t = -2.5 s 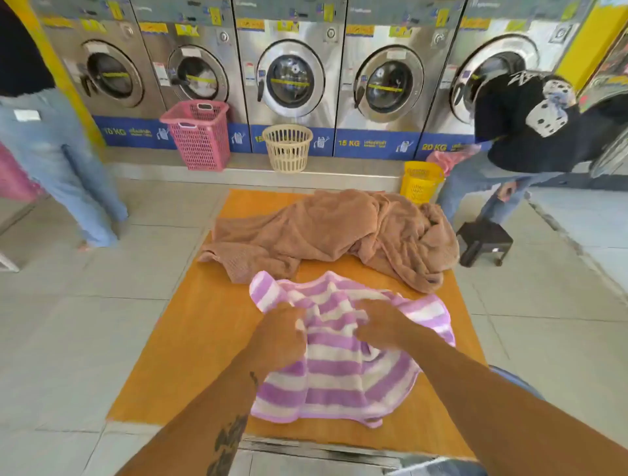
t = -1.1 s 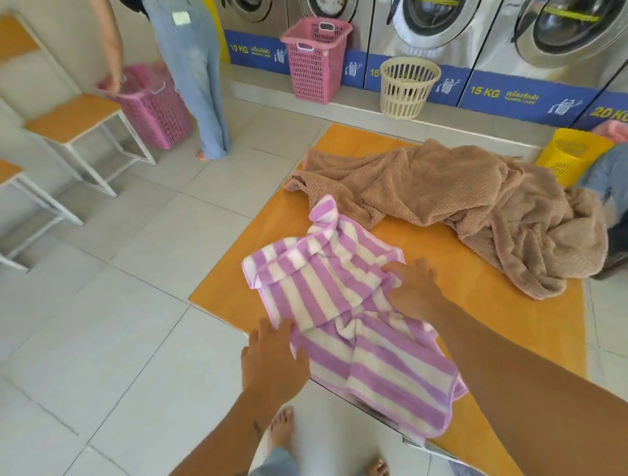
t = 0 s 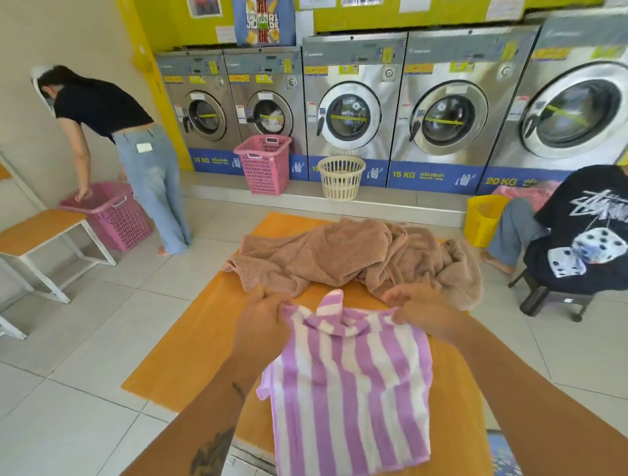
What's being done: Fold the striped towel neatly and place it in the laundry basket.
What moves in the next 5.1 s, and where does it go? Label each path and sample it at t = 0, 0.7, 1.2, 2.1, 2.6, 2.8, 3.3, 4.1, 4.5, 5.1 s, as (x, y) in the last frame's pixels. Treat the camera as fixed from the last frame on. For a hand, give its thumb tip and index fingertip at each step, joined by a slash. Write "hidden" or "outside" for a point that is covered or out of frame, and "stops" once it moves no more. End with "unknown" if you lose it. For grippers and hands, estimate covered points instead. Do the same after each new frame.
purple and white striped towel: (348, 383) (331, 272) (316, 264) (298, 273) (290, 348) (292, 346) (301, 365) (293, 368) (291, 385) (301, 390)
left hand: (273, 307)/(290, 304) (257, 217)/(272, 209) (246, 203)/(254, 204) (228, 267)/(234, 266) (205, 365)/(211, 371) (208, 360)/(213, 366) (237, 363)/(248, 340) (231, 339)/(250, 331) (235, 355)/(250, 347) (265, 352)/(264, 332)
right hand: (397, 319)/(381, 307) (414, 239)/(398, 236) (402, 239)/(407, 253) (373, 316)/(369, 308) (347, 419)/(345, 428) (339, 423)/(342, 416) (350, 414)/(370, 391) (346, 398)/(350, 392) (352, 452)/(358, 462) (363, 410)/(364, 415)

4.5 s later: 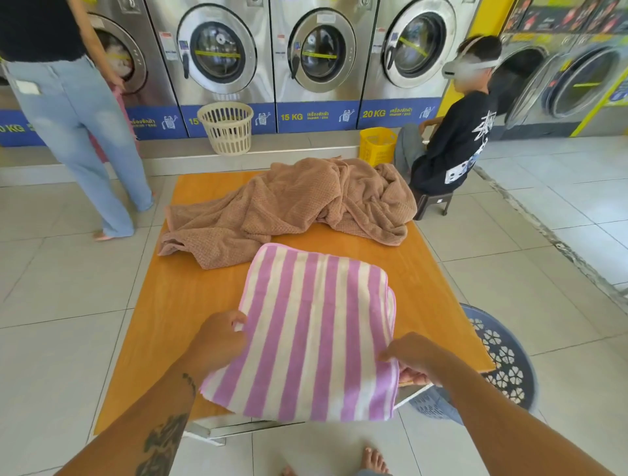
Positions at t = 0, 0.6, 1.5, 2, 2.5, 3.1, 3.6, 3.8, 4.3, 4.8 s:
purple and white striped towel: (309, 334) (320, 334) (318, 311) (320, 316) (320, 318) (335, 323) (341, 311) (336, 298) (325, 279) (327, 285)
left hand: (237, 333)/(247, 319) (266, 317)/(252, 299) (257, 306)/(254, 293) (251, 316)/(245, 293) (241, 364)/(247, 339) (261, 402)/(271, 379) (260, 319)/(264, 302) (256, 283)/(257, 271) (257, 248)/(262, 239) (301, 284)/(299, 254)
right hand: (385, 360)/(391, 365) (382, 324)/(386, 327) (383, 297)/(382, 294) (392, 306)/(399, 290) (394, 387)/(380, 361) (420, 360)/(403, 349) (415, 307)/(396, 294) (403, 273)/(389, 260) (382, 242)/(375, 229) (375, 287)/(365, 259)

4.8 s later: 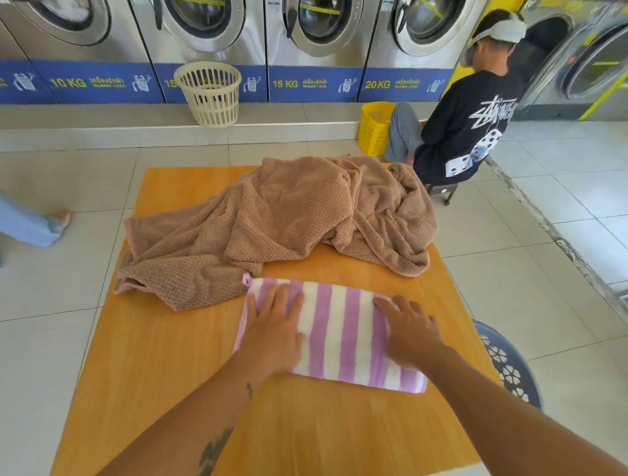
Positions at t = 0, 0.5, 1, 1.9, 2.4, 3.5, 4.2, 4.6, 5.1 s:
purple and white striped towel: (332, 332) (346, 356) (366, 381) (346, 385) (345, 362) (341, 358) (443, 404) (583, 428) (555, 411)
left hand: (300, 330)/(298, 290) (349, 434)/(359, 388) outside/(380, 429) (312, 401)/(296, 352) (308, 374)/(329, 352) (329, 381)/(313, 335) (421, 436)/(447, 382) (604, 456)/(600, 398) (567, 411)/(561, 382)
right hand: (392, 338)/(378, 298) (429, 417)/(403, 364) (444, 458)/(427, 417) (392, 373)/(383, 330) (374, 334)/(354, 315) (375, 379)/(377, 327) (496, 428)/(496, 382) outside (623, 427)/(595, 397)

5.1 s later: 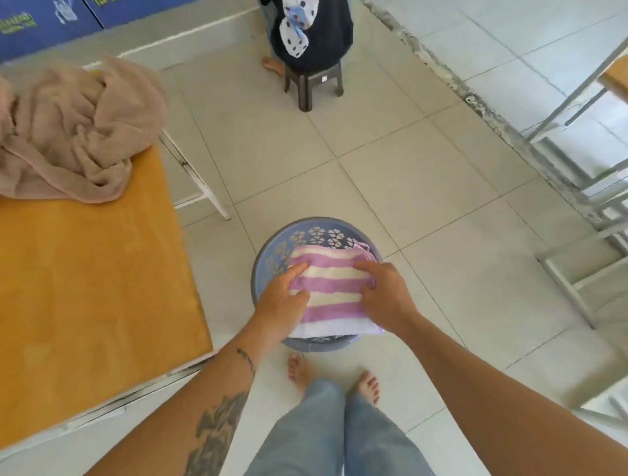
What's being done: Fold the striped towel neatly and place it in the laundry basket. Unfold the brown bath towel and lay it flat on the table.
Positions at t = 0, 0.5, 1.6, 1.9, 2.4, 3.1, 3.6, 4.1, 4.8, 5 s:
brown bath towel: (69, 133) (69, 133) (69, 133) (69, 133) (69, 133) (69, 133) (69, 133) (63, 196) (50, 186) (56, 190)
left hand: (304, 294)/(311, 263) (305, 299)/(306, 277) (294, 266)/(309, 251) (199, 269)/(217, 250) outside outside outside outside outside outside
right hand: (370, 290)/(355, 267) (341, 290)/(330, 276) (347, 242)/(336, 220) (290, 218)/(272, 187) outside outside outside (8, 208)/(0, 208) outside outside

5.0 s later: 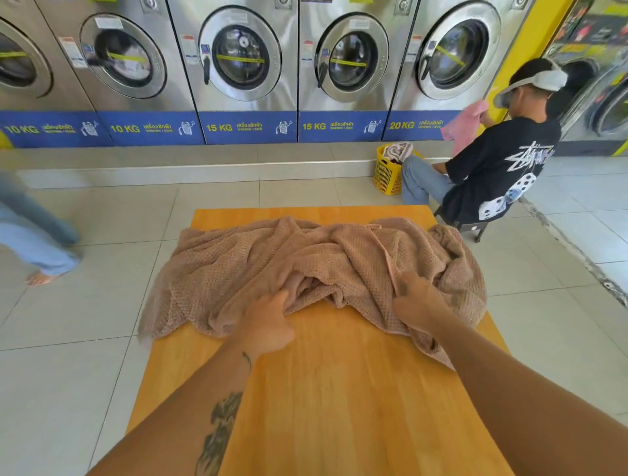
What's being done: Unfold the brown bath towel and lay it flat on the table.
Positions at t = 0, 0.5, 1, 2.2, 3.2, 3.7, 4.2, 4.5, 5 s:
brown bath towel: (316, 272) (330, 270) (332, 282) (319, 323) (330, 364) (308, 361) (345, 345) (385, 325) (410, 326)
left hand: (283, 329)/(290, 299) (303, 262)/(314, 255) (307, 298)/(314, 290) (214, 400)/(234, 370) (421, 472)/(424, 457) (411, 399)/(420, 395) (423, 394)/(427, 376) (463, 369)/(459, 368) (524, 331)/(521, 318)
right hand: (396, 298)/(397, 290) (363, 279)/(347, 267) (382, 308)/(365, 322) (352, 443)/(322, 393) (505, 459)/(469, 410) (502, 436)/(469, 377) (493, 379)/(473, 358) (560, 327)/(549, 323) (541, 331)/(547, 322)

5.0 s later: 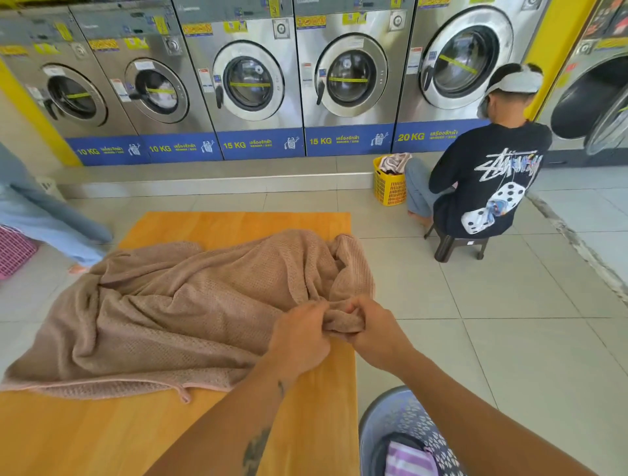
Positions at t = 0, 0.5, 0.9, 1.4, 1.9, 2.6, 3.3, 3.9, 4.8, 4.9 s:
brown bath towel: (211, 309) (212, 309) (207, 308) (227, 318) (209, 323) (214, 286) (207, 298) (185, 315) (209, 287) (216, 283)
left hand: (320, 325)/(325, 314) (292, 322)/(287, 328) (279, 307)/(278, 316) (343, 331)/(353, 337) (323, 333)/(336, 336) (270, 246)/(279, 241) (271, 278)/(277, 272) (261, 285)/(256, 294) (283, 225)/(277, 227) (282, 221)/(286, 214)
right hand: (347, 329)/(350, 320) (400, 319)/(388, 311) (380, 301)/(377, 305) (421, 352)/(419, 349) (402, 345)/(396, 336) (318, 247)/(322, 245) (324, 280)/(310, 268) (301, 301)/(301, 304) (328, 227)/(320, 211) (320, 216)/(314, 200)

